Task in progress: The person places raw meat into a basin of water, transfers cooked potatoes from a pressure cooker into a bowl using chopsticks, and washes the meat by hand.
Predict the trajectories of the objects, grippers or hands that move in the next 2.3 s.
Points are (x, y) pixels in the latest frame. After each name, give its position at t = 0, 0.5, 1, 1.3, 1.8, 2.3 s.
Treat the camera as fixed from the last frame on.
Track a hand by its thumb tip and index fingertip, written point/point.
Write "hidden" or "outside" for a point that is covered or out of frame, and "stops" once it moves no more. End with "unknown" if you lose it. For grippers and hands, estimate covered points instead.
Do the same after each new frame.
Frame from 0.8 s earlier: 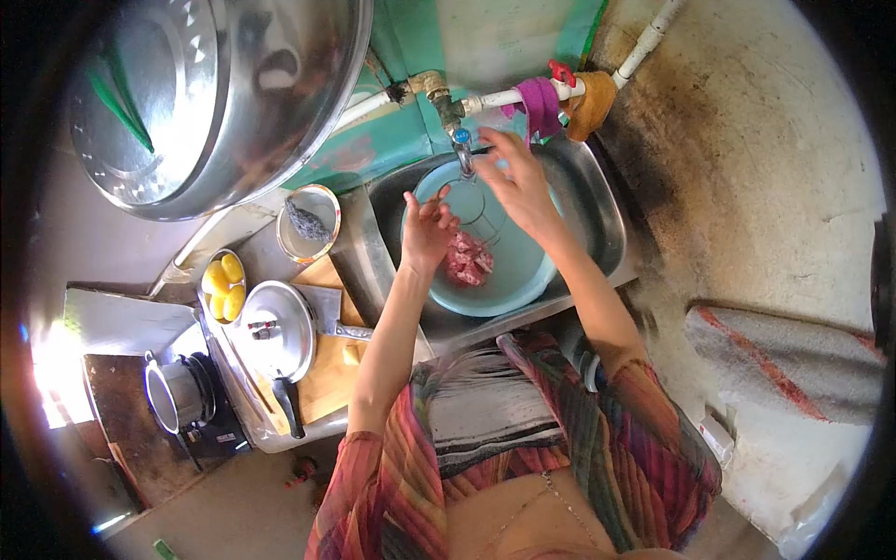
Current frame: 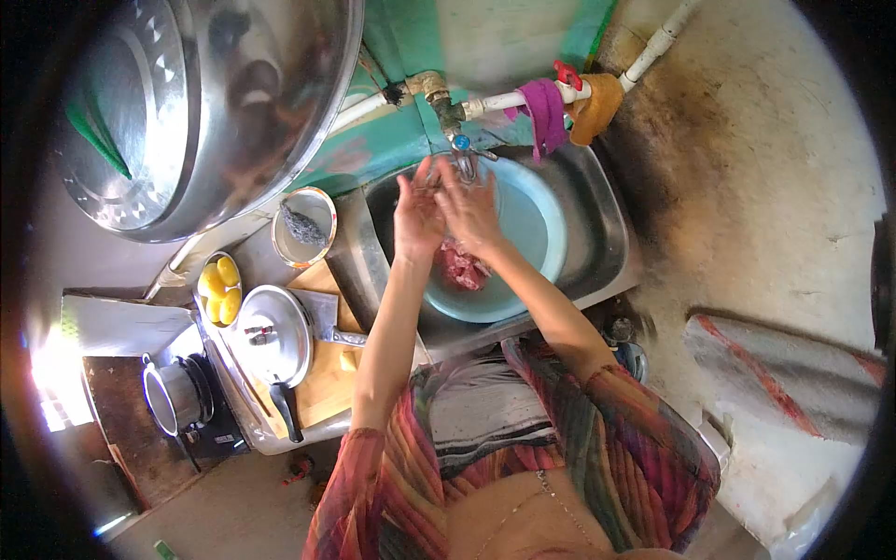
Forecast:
round wire steamer rack: (451, 193) (454, 199) (424, 205) (434, 222) (532, 315) (636, 462)
left hand: (396, 177)/(427, 159) (414, 186)/(426, 183) (392, 205)/(406, 212) (402, 224)/(416, 230) (530, 325)/(542, 316) (601, 452)/(607, 419)
right hand: (445, 192)/(453, 160) (466, 212)/(463, 193) (508, 150)/(504, 158) (495, 185)/(494, 189) (573, 336)/(574, 325) (628, 487)/(623, 478)

